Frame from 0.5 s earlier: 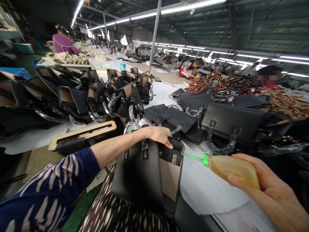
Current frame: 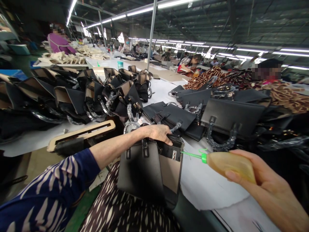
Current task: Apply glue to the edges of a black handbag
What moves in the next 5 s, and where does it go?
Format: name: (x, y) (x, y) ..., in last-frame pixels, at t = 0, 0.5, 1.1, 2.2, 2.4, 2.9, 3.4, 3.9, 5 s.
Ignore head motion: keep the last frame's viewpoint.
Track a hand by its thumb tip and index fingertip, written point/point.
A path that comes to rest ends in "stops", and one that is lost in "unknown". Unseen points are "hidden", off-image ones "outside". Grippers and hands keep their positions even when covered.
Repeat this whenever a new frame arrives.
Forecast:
black handbag with tan side panel: (150, 169) (152, 169) (153, 166) (154, 164) (154, 164) (154, 163) (154, 162) (154, 157) (170, 142)
glue bottle with green nozzle: (228, 166) (228, 165) (228, 166) (222, 181) (226, 170) (224, 177) (222, 191) (223, 193) (231, 176)
left hand: (171, 145)/(167, 144) (171, 146)/(168, 145) (171, 145)/(167, 144) (171, 145)/(167, 144) (171, 145)/(167, 144) (171, 144)/(166, 144) (171, 143)/(167, 142) (170, 137)/(166, 136) (182, 128)/(187, 126)
right hand: (227, 170)/(231, 156) (227, 169)/(231, 157) (226, 170)/(230, 157) (223, 184)/(221, 169) (224, 173)/(227, 160) (223, 181)/(224, 167) (221, 193)/(220, 179) (223, 198)/(221, 182) (230, 178)/(233, 167)

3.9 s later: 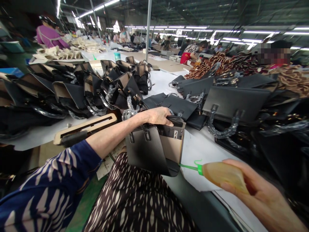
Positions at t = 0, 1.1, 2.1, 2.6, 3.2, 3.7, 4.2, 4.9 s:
black handbag with tan side panel: (155, 146) (170, 130) (166, 142) (163, 144) (163, 151) stops
glue bottle with green nozzle: (223, 175) (231, 160) (216, 147) (211, 146) (211, 152) (210, 151) (210, 153) (213, 154)
left hand: (171, 126)/(167, 126) (182, 116)/(188, 114) (180, 127)/(179, 123) (175, 133)/(173, 126) (168, 142)/(168, 134) (165, 142)/(168, 138) (165, 146)/(167, 144) (163, 149)/(168, 143)
right hand: (222, 180)/(221, 166) (230, 162)/(234, 152) (216, 149)/(221, 142) (210, 148)/(214, 141) (211, 154)/(213, 146) (210, 153)/(213, 145) (210, 153)/(212, 146) (214, 154)/(216, 147)

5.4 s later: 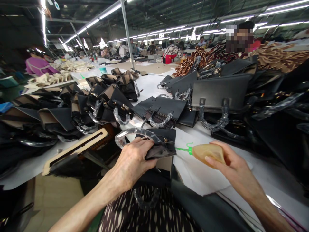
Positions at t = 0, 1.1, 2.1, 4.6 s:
black handbag with tan side panel: (151, 161) (151, 160) (150, 158) (149, 155)
glue bottle with green nozzle: (207, 153) (205, 160) (208, 180) (217, 208)
left hand: (153, 155)/(156, 151) (155, 153)/(153, 152) (154, 151)/(153, 150) (153, 145)/(150, 146)
right hand: (206, 154)/(209, 145) (203, 162)/(205, 152) (207, 182)/(208, 169) (218, 200)/(211, 201)

